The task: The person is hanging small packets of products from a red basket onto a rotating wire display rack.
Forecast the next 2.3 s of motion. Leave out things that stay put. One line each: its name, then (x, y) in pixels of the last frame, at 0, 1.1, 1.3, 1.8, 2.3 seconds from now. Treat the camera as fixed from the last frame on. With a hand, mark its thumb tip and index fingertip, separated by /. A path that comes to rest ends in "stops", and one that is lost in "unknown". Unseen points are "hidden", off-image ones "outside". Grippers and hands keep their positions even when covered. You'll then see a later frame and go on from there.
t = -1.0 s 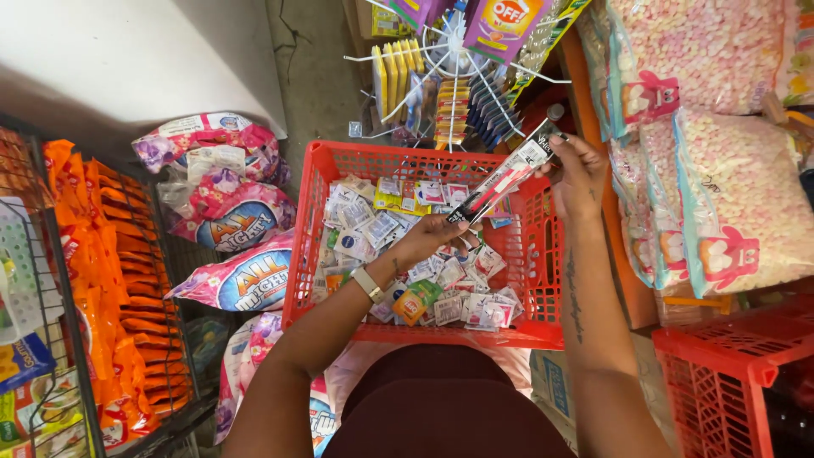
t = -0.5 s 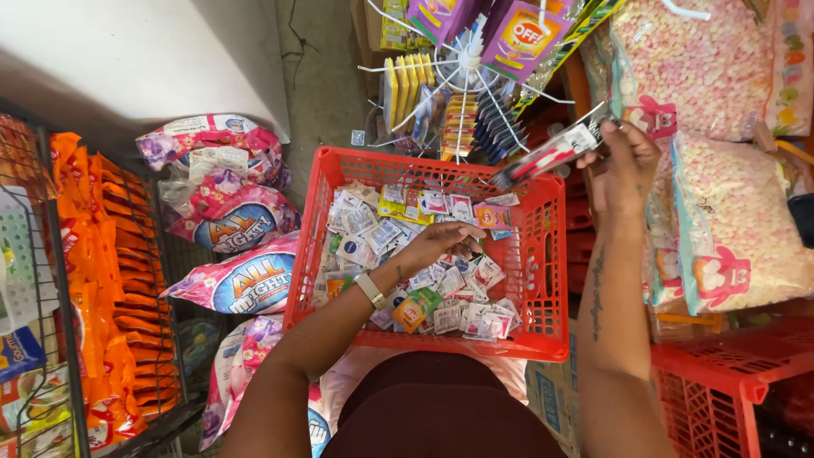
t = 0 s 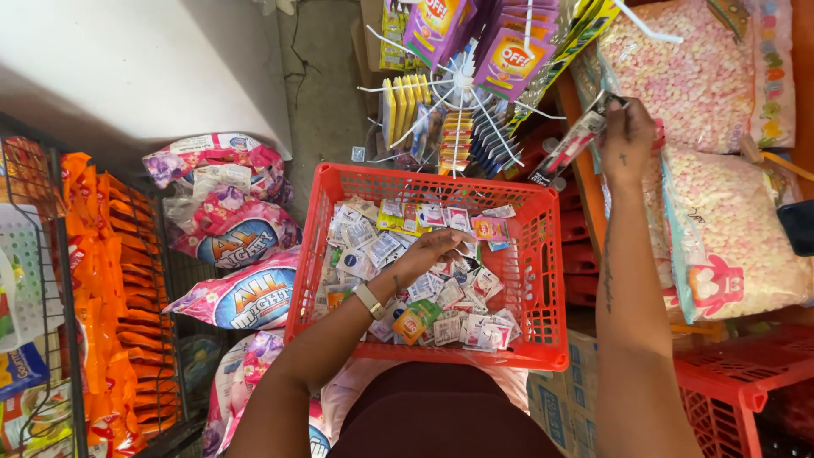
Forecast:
long black-and-white toothbrush pack: (572, 144) (547, 126) (549, 138) hidden hidden
left hand: (458, 238)/(472, 243) (445, 226)/(457, 229) (445, 226)/(457, 230) (441, 224)/(453, 225) (403, 242)/(400, 217)
right hand: (614, 100)/(606, 113) (576, 110)/(570, 112) (580, 109)/(572, 112) (535, 103)/(548, 88) (487, 237)/(485, 230)

